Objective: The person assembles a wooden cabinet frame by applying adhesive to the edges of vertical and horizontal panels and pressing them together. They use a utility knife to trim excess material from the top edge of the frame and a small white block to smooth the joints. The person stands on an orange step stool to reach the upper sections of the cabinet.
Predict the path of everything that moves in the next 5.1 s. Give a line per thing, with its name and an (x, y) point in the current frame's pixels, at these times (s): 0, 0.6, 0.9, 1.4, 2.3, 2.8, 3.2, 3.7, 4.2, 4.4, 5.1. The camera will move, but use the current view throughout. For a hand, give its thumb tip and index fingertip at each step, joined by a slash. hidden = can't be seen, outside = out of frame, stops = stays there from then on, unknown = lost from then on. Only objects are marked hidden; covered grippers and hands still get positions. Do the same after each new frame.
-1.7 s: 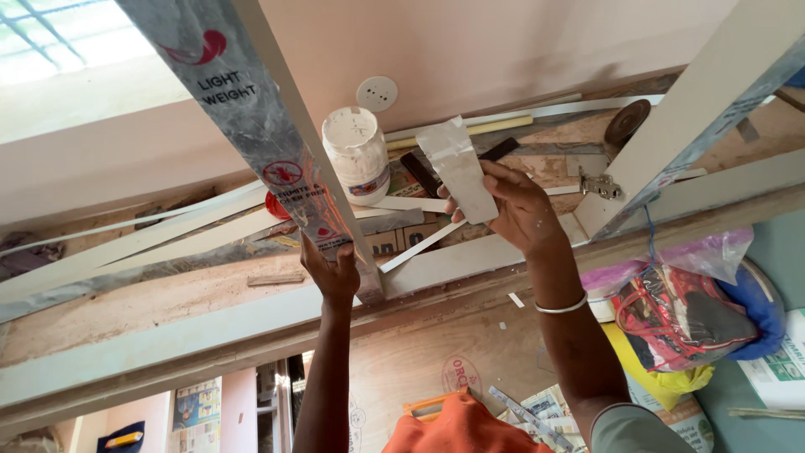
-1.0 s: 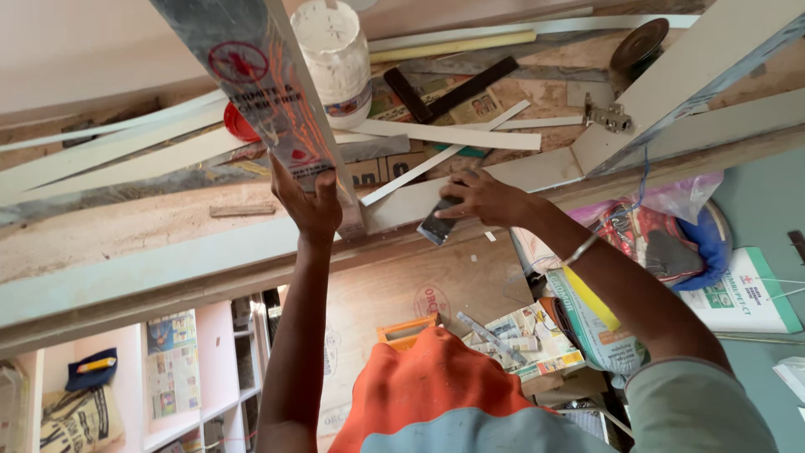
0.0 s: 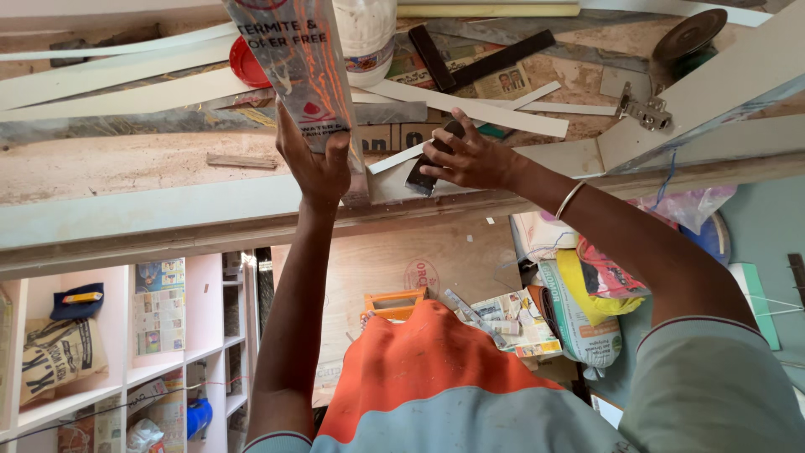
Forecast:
small white laminate spreader piece: (435, 159) (468, 130) (468, 142) (496, 198) (465, 239) (463, 240) (457, 236) (445, 94) outside outside outside
red jar lid: (252, 62) (252, 62) (252, 62) (246, 52) outside outside outside outside outside stops
left hand: (343, 138)/(295, 82) (344, 137)/(294, 80) (341, 138)/(297, 82) (272, 85)/(255, 68) outside outside outside outside (245, 85)/(249, 78) (230, 179)/(232, 172) (311, 272)/(316, 266)
right hand: (439, 171)/(422, 169) (492, 131)/(471, 129) (494, 138)/(467, 141) (509, 197)/(490, 199) (476, 241)/(462, 245) (473, 243)/(459, 249) (468, 236)/(453, 241) (451, 112)/(441, 112) outside outside (421, 150)/(429, 133)

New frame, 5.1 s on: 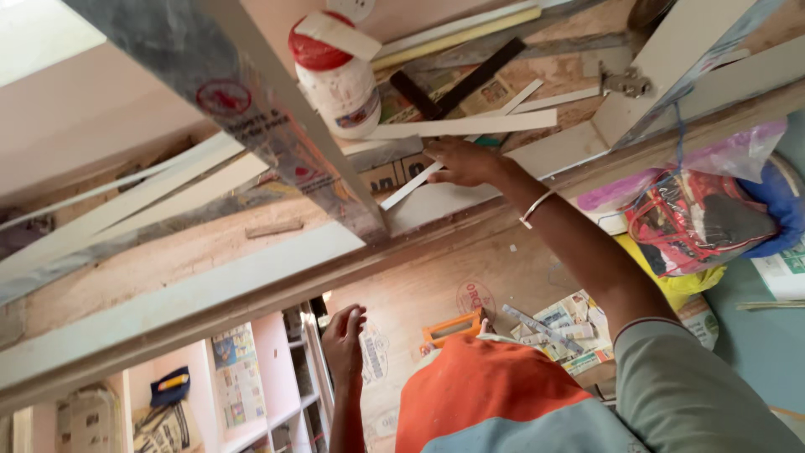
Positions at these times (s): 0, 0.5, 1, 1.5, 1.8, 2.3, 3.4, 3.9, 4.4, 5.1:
narrow white edge-banding strip: (460, 146) (418, 189) (455, 238) (474, 268) (481, 244) (478, 227) (487, 197) (491, 199) (517, 193) (521, 191)
left hand: (355, 313)/(359, 307) (381, 309)/(383, 304) (406, 283)/(409, 275) (426, 264)/(433, 261) (423, 249)/(434, 250) (410, 231)/(428, 238) (397, 233)/(401, 237) (413, 233)/(412, 237) (431, 225)/(433, 221) (429, 221)/(436, 219)
right hand: (426, 178)/(431, 160) (434, 181)/(436, 176) (476, 232)/(475, 226) (495, 264)/(491, 252) (518, 235)/(505, 227) (504, 216)/(487, 214) (492, 206)/(482, 199) (492, 210)/(484, 199) (584, 169)/(601, 160) (584, 153)/(619, 148)

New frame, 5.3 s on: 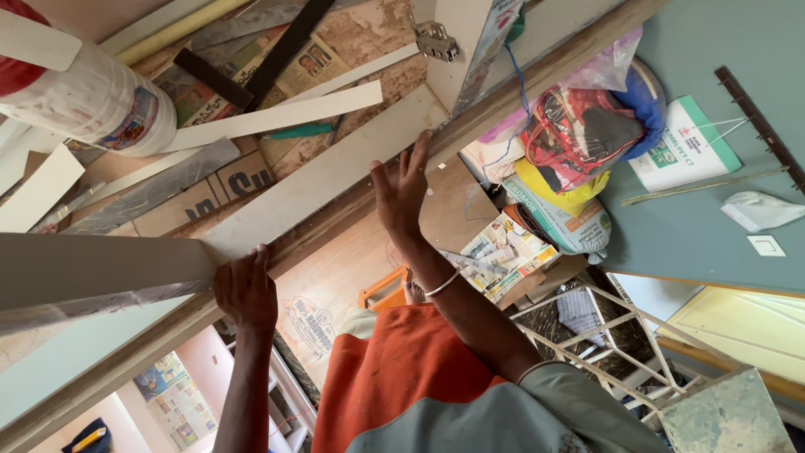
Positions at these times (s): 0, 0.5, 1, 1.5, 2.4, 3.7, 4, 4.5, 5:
thin strip of clear protective film: hidden hidden hidden hidden (360, 212) hidden hidden (291, 253) outside
left hand: (256, 249)/(263, 245) (256, 253)/(261, 246) (254, 253)/(261, 248) (257, 253)/(262, 248) (255, 259)/(260, 251) (349, 197)/(344, 202) (349, 202)/(345, 204) (260, 292)/(265, 287) outside
right hand: (383, 156)/(434, 133) (389, 154)/(438, 130) (441, 133)/(448, 131) (397, 171)/(402, 184) (321, 262)/(328, 261) (373, 209)/(376, 204) (377, 181)/(370, 162) stops

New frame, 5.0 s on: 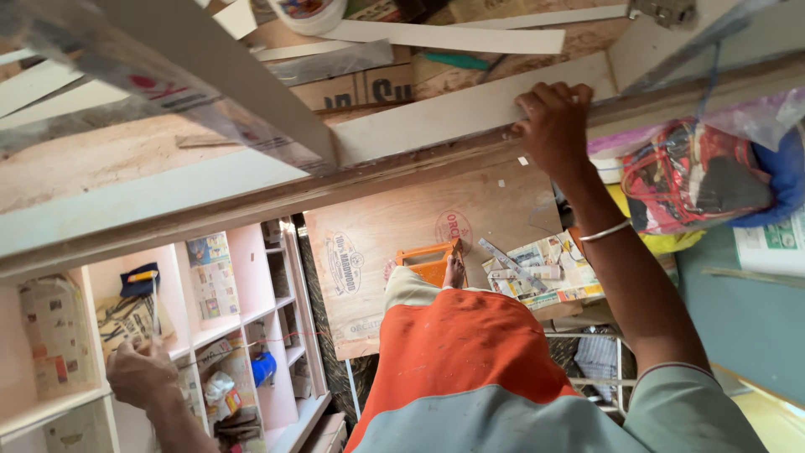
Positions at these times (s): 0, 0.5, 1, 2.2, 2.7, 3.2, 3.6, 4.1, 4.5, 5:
left hand: (156, 338)/(147, 344) (246, 303)/(241, 307) (350, 170)/(307, 155) (344, 176)/(310, 161) (344, 176)/(302, 165) (344, 177)/(293, 148) stops
right hand: (513, 127)/(519, 108) (504, 130)/(510, 113) (373, 165)/(377, 131) (359, 167)/(367, 133) (413, 154)/(429, 122) (481, 133)/(515, 118) (535, 115)/(629, 89) (541, 114)/(601, 100) (507, 136)/(560, 114) (576, 107)/(633, 96)

